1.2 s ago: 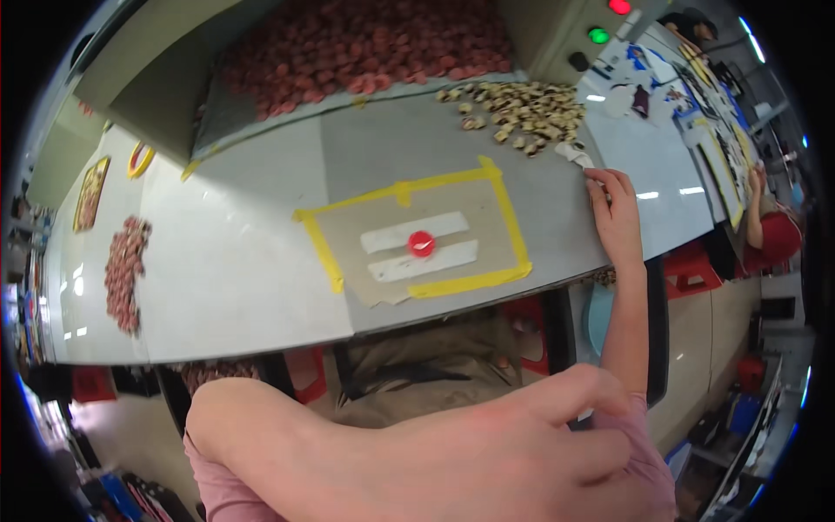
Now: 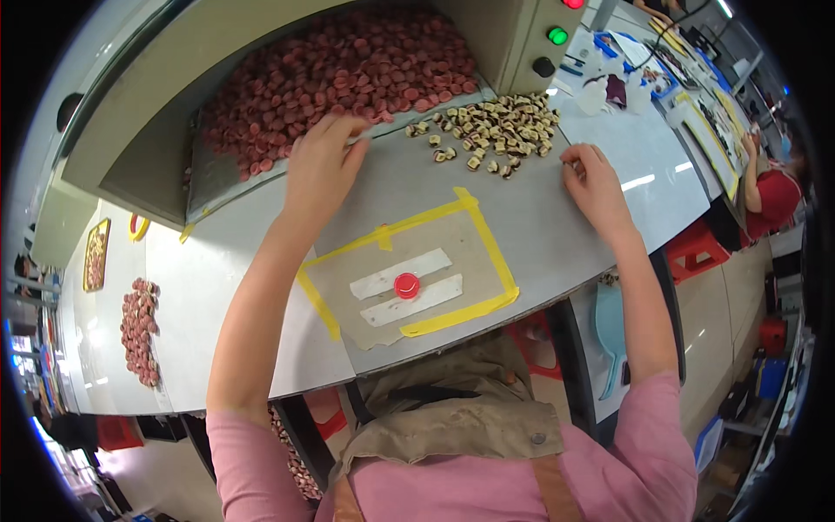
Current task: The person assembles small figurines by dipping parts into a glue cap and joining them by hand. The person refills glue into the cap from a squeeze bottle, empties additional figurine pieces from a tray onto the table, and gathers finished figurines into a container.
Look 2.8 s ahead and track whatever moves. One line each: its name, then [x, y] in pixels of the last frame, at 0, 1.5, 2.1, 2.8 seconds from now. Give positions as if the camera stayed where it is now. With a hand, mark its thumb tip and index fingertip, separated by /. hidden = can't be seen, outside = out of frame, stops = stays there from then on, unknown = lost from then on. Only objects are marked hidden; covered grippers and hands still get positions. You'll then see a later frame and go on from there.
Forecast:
cream and brown figurine body: hidden [469, 250] [409, 287] [400, 293]
crumpled white tissue: [575, 166] [572, 293] stops
left hand: [364, 144]/[364, 129] [375, 318]/[368, 280] [353, 311]/[356, 283] [371, 312]/[377, 286]
right hand: [568, 169]/[567, 158] [483, 254]/[471, 241] [424, 293]/[414, 279] [411, 296]/[400, 280]

